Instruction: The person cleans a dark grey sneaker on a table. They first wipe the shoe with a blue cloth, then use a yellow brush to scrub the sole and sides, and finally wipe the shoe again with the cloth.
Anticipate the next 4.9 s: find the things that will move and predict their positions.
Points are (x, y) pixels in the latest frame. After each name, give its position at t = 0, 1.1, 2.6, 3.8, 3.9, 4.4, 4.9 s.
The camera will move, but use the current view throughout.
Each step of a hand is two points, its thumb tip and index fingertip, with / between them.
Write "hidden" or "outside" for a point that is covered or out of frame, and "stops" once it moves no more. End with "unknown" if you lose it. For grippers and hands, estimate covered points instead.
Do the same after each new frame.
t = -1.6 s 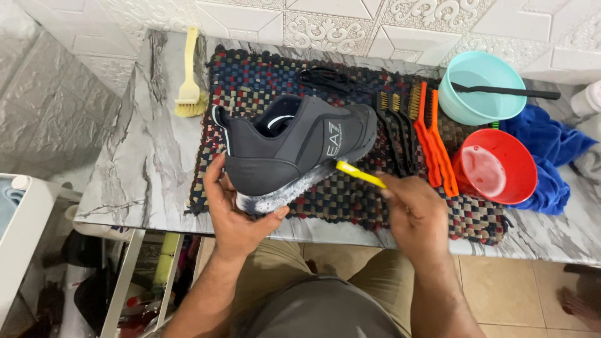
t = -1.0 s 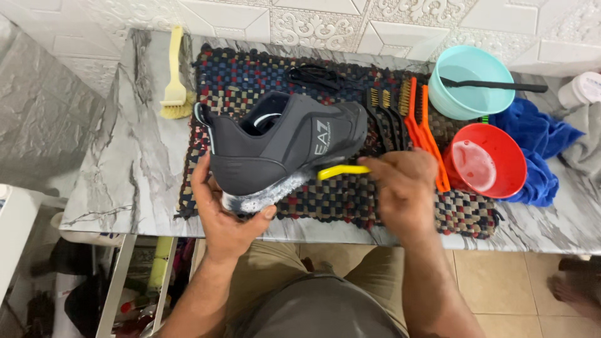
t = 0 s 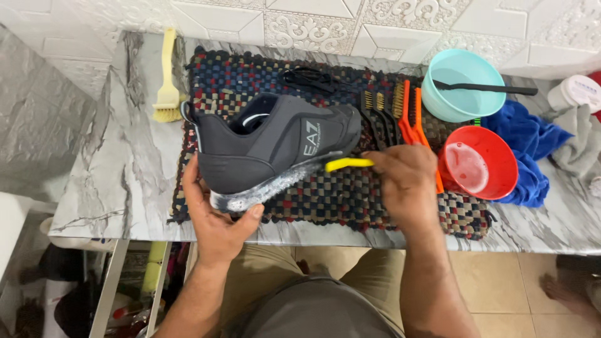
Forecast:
dark grey sneaker: (272, 148) (278, 152) (268, 160) (257, 166) (257, 167) (258, 179) (279, 176)
slim bright yellow brush: (351, 163) (302, 192) (358, 170) (302, 187) (328, 175) (318, 197) (284, 233)
left hand: (262, 209)/(199, 156) (268, 212)/(204, 157) (265, 213)/(203, 159) (265, 222)/(198, 160) (263, 223)/(199, 161) (271, 233)/(204, 171) (288, 227)/(226, 177)
right hand: (387, 162)/(368, 159) (334, 189)/(313, 178) (378, 178)/(372, 170) (333, 183)/(314, 180) (355, 177)/(341, 172) (343, 201)/(330, 195) (351, 250)/(309, 235)

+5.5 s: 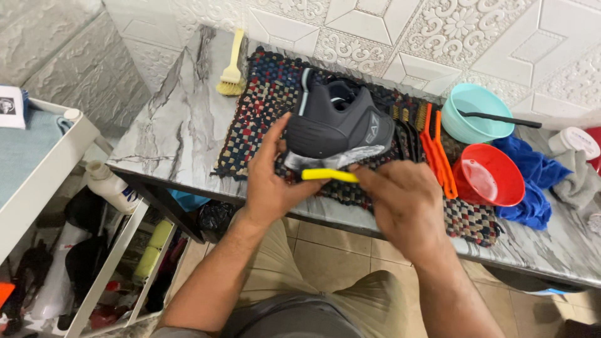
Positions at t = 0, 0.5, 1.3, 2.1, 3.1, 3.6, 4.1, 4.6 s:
slim bright yellow brush: (332, 175) (355, 162) (376, 154) (389, 155) (384, 155) (352, 161) (307, 171) (308, 175)
left hand: (327, 179)/(289, 114) (317, 177)/(278, 116) (309, 171)/(271, 111) (307, 170)/(270, 111) (310, 172)/(271, 113) (314, 175)/(276, 114) (317, 177)/(276, 114) (316, 181)/(278, 119)
right hand: (373, 181)/(357, 178) (381, 163)/(369, 160) (400, 157)/(387, 153) (410, 157)/(400, 154) (403, 157)/(394, 153) (381, 163)/(366, 159) (348, 170)/(328, 169) (345, 187)/(327, 172)

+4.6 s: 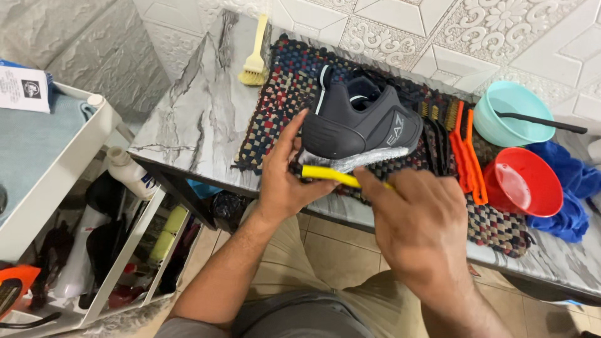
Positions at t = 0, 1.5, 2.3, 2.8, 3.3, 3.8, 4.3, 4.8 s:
slim bright yellow brush: (336, 176) (346, 170) (376, 160) (418, 159) (406, 163) (415, 170) (428, 164) (399, 160)
left hand: (341, 180)/(305, 112) (342, 176)/(303, 109) (330, 167)/(298, 106) (330, 170)/(297, 108) (328, 170)/(296, 109) (333, 171)/(299, 110) stops
right hand: (376, 191)/(357, 174) (385, 168)/(364, 167) (409, 166)/(391, 161) (444, 169)/(429, 163) (427, 174)/(418, 166) (424, 181)/(422, 168) (442, 175)/(440, 165) (422, 168)/(417, 162)

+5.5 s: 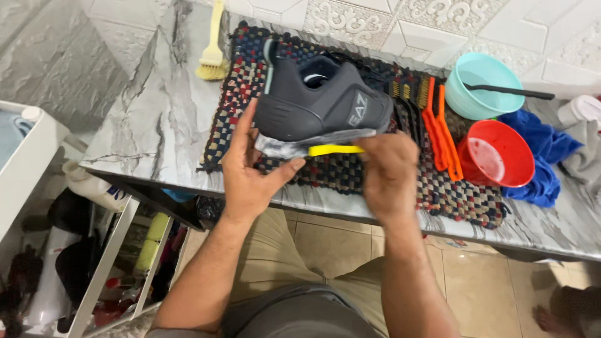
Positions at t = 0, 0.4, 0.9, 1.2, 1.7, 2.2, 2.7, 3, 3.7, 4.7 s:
dark grey sneaker: (317, 107) (320, 105) (321, 106) (319, 106) (318, 108) (311, 104) (298, 102) (299, 110) stops
slim bright yellow brush: (337, 149) (307, 159) (346, 148) (348, 148) (515, 150) (510, 167) (517, 150) (406, 159) (411, 147) (390, 152)
left hand: (306, 162)/(256, 103) (310, 164)/(259, 103) (301, 157)/(253, 99) (298, 158)/(252, 103) (293, 157)/(250, 102) (276, 147)/(256, 111) (252, 144)/(238, 112) (247, 141)/(238, 106) (255, 144)/(242, 109) (257, 146)/(238, 109)
right hand: (366, 150)/(353, 146) (348, 153)/(331, 154) (376, 150)/(363, 147) (377, 151)/(366, 146) (540, 173)/(533, 153) (536, 177)/(529, 167) (547, 172)/(539, 159) (433, 165)/(426, 153) (435, 151)/(427, 143) (435, 163)/(412, 155)

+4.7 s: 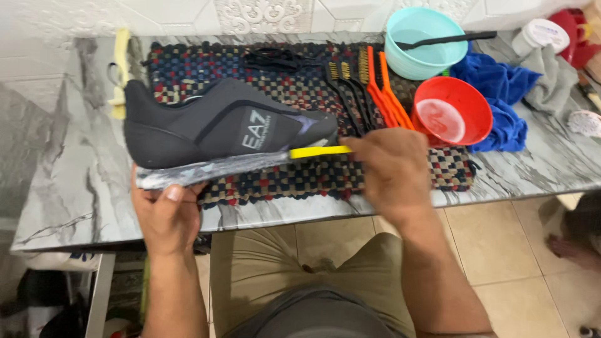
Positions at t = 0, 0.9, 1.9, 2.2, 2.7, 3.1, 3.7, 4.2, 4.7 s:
dark grey sneaker: (224, 130) (218, 118) (217, 114) (218, 113) (220, 114) (220, 115) (224, 115) stops
slim bright yellow brush: (322, 150) (340, 139) (350, 137) (358, 142) (354, 150) (356, 145) (322, 151) (335, 149) (339, 151)
left hand: (180, 184)/(152, 148) (161, 163)/(142, 153) (154, 157)/(152, 161) (155, 156)/(150, 152) (159, 159)/(143, 156) (160, 158)/(138, 154) (165, 165)/(139, 156) (167, 166)/(137, 156) (170, 166)/(136, 154)
right hand: (371, 150)/(345, 148) (378, 141)/(359, 131) (381, 151)/(366, 134) (385, 168)/(374, 147) (373, 176)/(366, 160) (385, 162)/(370, 149) (352, 148)/(337, 146) (363, 153)/(346, 147) (372, 156)/(353, 147)

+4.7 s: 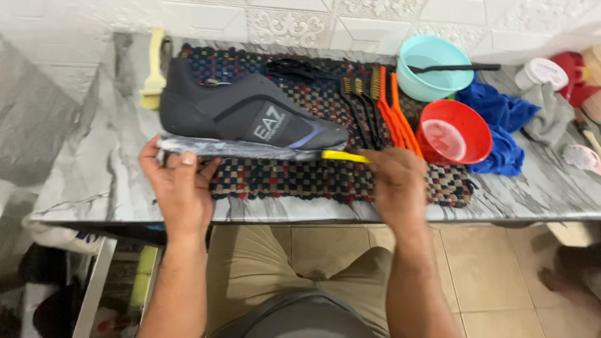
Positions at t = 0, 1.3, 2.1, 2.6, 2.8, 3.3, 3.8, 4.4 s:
slim bright yellow brush: (347, 157) (356, 160) (359, 155) (324, 158) (356, 152) (353, 155) (363, 157) (356, 158)
right hand: (378, 164)/(361, 155) (371, 165)/(363, 156) (380, 164)/(372, 157) (352, 160)/(339, 155) (380, 158)/(370, 149) (382, 165)/(368, 154) (387, 165)/(375, 156) (383, 168)/(370, 158)

